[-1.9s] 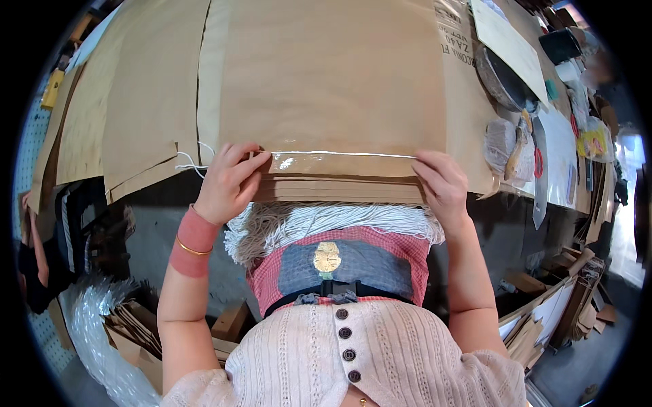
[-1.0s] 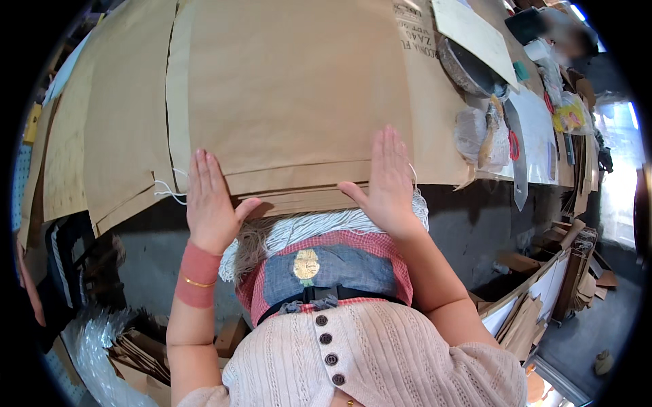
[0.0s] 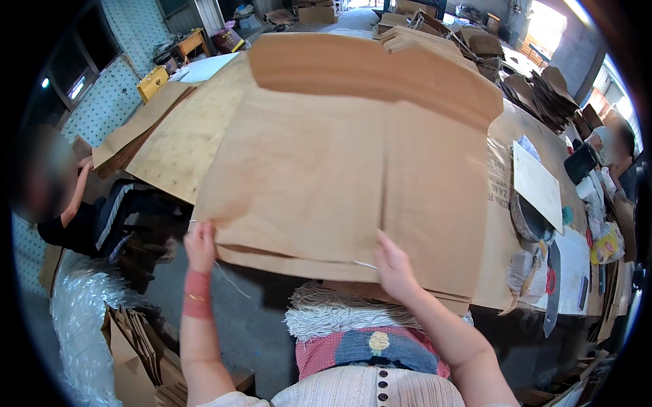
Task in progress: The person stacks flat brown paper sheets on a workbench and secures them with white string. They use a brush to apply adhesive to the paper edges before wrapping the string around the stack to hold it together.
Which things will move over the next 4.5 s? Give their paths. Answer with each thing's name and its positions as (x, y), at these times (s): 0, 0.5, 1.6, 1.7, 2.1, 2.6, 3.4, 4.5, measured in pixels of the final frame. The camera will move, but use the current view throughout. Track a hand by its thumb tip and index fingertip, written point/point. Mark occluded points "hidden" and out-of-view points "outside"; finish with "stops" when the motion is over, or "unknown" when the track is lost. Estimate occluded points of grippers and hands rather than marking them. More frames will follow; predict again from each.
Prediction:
wooden-handled glue brush: (529, 273) (529, 273) (551, 222) (557, 222) (551, 218) (400, 275) (463, 275) (530, 280)
flat brown paper bag: (304, 163) (268, 155) stops
white string: hidden hidden hidden hidden hidden hidden (357, 290) (416, 298)
left hand: (210, 222)/(209, 230) (192, 198)/(177, 191) (342, 324)/(346, 321) (347, 328)/(348, 326) (345, 326)/(350, 323) (324, 300)/(326, 296) (336, 287)/(335, 282) (279, 259)/(282, 259)
right hand: (378, 250)/(379, 228) (326, 322)/(316, 285) (552, 211)/(554, 222) (561, 207)/(561, 225) (560, 202)/(565, 216) (395, 280)/(399, 268) (467, 270)/(471, 274) (490, 312)/(488, 306)

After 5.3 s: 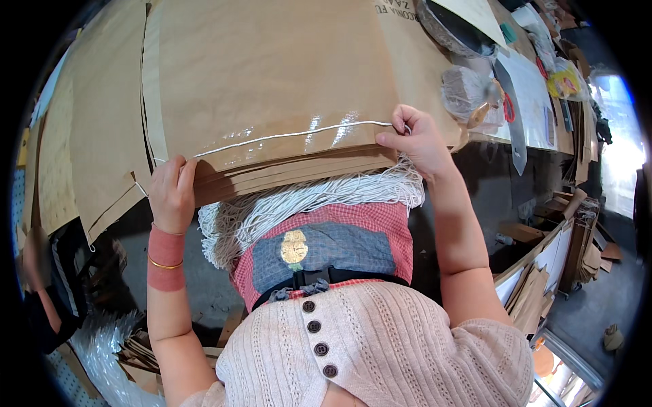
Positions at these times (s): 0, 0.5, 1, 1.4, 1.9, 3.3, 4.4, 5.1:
wooden-handled glue brush: (480, 111) (480, 111) (480, 111) (480, 111) (480, 111) (496, 120) (359, 119) (329, 118)
flat brown paper bag: (272, 61) (263, 57) (261, 57) (273, 38) (228, 31) (106, 108) stops
white string: (290, 134) (271, 139) hidden hidden hidden hidden hidden hidden
left hand: (188, 173)/(192, 158) (206, 184)/(204, 159) (262, 163)/(260, 123) (194, 158)/(171, 133) (184, 174)/(189, 181) (269, 225)/(270, 220) (212, 200)/(211, 196) (206, 194)/(200, 200)
right hand: (379, 142)/(399, 132) (368, 126)/(369, 125) (291, 155)/(293, 111) (375, 127)/(403, 105) (397, 132)/(398, 107) (508, 116)/(514, 119) (359, 108)/(370, 115) (319, 103)/(330, 116)

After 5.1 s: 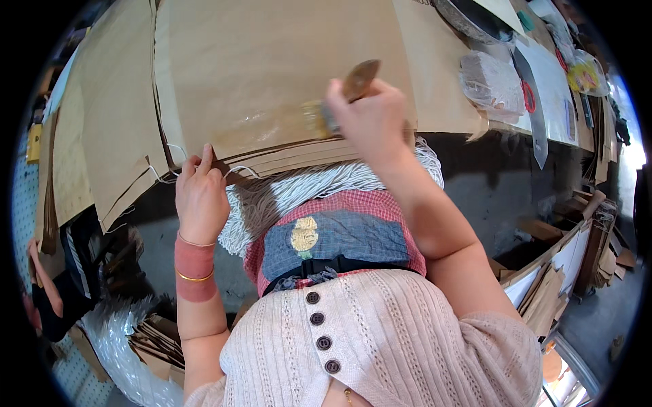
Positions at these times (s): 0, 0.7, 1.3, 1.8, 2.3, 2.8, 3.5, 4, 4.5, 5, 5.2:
wooden-handled glue brush: (341, 99) (498, 77) stops
flat brown paper bag: (285, 51) (285, 51) (285, 51) (285, 51) (285, 51) (278, 45) (285, 35) (286, 22) (279, 26) (211, 36) (124, 100)
white string: (250, 171) (245, 233) (308, 133) (293, 120) (295, 123) hidden hidden hidden hidden hidden hidden
left hand: (219, 178)/(214, 184) (220, 267)/(221, 271) (145, 179)/(150, 173) (177, 158)/(179, 160) (201, 161)/(201, 142) (217, 154)/(213, 140) (241, 156)/(196, 123) (202, 146)/(187, 126) (204, 146)/(188, 129) (163, 192)/(169, 197) (99, 228)/(103, 227)
right hand: (332, 85)/(343, 98) (484, 91)/(478, 67) (469, 134)/(462, 124) (402, 110)/(407, 102) (398, 121)/(414, 112) (383, 107)/(386, 109) (367, 124)/(402, 83) (391, 107)/(408, 91) (395, 102)/(404, 92) (369, 109)/(365, 98) (220, 120)/(214, 111)

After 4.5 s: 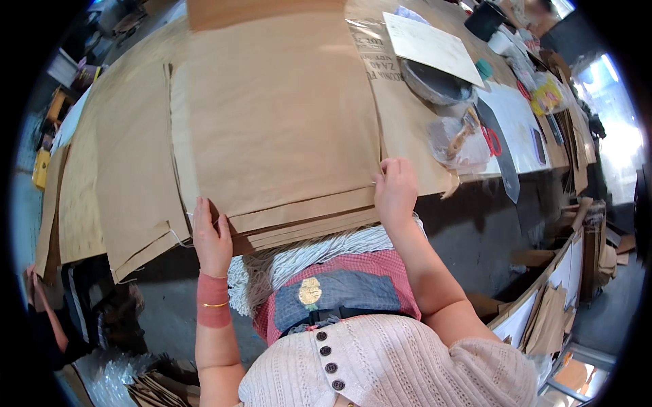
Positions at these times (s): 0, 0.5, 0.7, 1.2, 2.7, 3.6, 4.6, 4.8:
wooden-handled glue brush: (461, 135) (461, 135) (461, 135) (461, 135) (474, 84) (283, 220) (371, 168) (393, 157)
flat brown paper bag: (283, 112) (215, 122) (134, 165) (134, 172) (153, 164) stops
left hand: (221, 216)/(206, 199) (184, 252)/(189, 256) (113, 273)/(117, 273) (133, 253)/(125, 249) (281, 280)/(282, 264) (238, 270)/(236, 264) (242, 249)/(240, 251) (239, 248)/(237, 251)
right hand: (380, 176)/(387, 167) (359, 187)/(355, 178) (238, 195)/(231, 186) (314, 268)/(312, 265) (470, 72)/(474, 85) (290, 223)/(281, 207) (376, 163)/(387, 168) (412, 139)/(408, 142)

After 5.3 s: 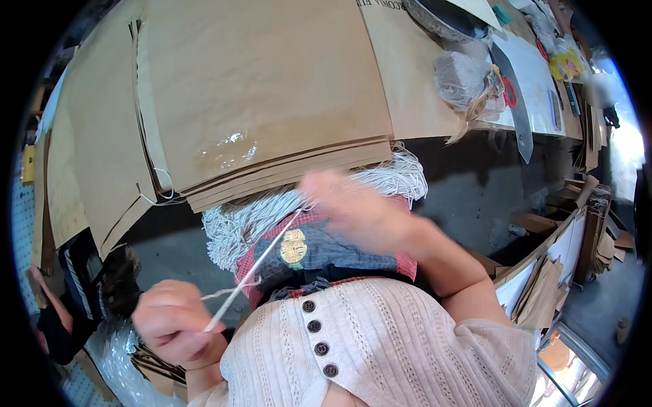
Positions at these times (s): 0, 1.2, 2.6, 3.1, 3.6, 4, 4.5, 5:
flat brown paper bag: (265, 71) (265, 71) (247, 68) (249, 54) (240, 28) (134, 101) (106, 141) (97, 136)
white string: (260, 261) (273, 139) hidden hidden hidden hidden hidden hidden
left hand: (201, 335)/(200, 326) (184, 182)/(186, 170) (236, 170)/(220, 141) (180, 171)/(159, 154) (179, 172)/(148, 160) (126, 232)/(108, 226) (87, 237)/(75, 236) (264, 230)/(266, 219)
right hand: (349, 209)/(330, 194) (360, 128)/(386, 124) (305, 137)/(303, 100) (366, 119)/(384, 102) (387, 113)/(387, 101) (284, 119)/(271, 103) (187, 220)/(176, 196) (485, 114)/(476, 92)

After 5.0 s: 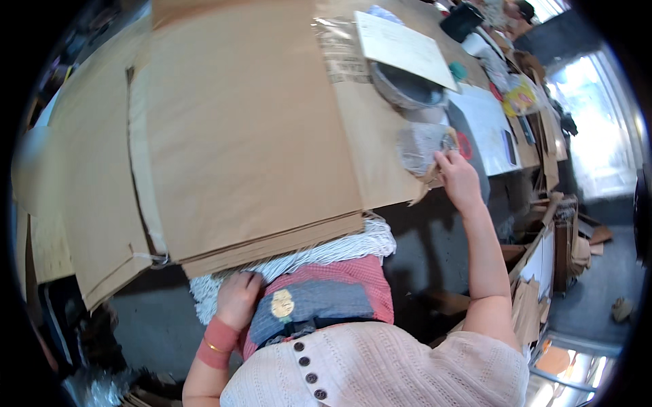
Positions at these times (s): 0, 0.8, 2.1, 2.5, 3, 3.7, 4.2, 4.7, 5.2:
wooden-handled glue brush: (443, 155) (442, 88) (244, 228) (345, 186) (436, 157) stops
flat brown paper bag: (247, 117) (247, 117) (247, 117) (247, 117) (247, 117) (247, 117) (247, 117) (247, 117) (245, 140)
white string: hidden hidden (243, 260) (247, 260) (272, 290) (269, 207) (274, 211) (267, 215) hidden
left hand: (256, 289)/(258, 279) (250, 298)/(251, 294) (210, 274)/(208, 272) (205, 277)/(204, 276) (232, 340)/(229, 335) (168, 238)/(171, 237) (178, 240)/(174, 236) (194, 251)/(199, 234) (191, 225)/(184, 224)
right hand: (445, 172)/(436, 154) (439, 80)/(443, 92) (241, 230)/(241, 222) (336, 182)/(347, 184) (427, 172)/(420, 156) (364, 188)/(364, 185) (355, 196)/(365, 187) (347, 192)/(352, 188) (335, 182)/(335, 173)

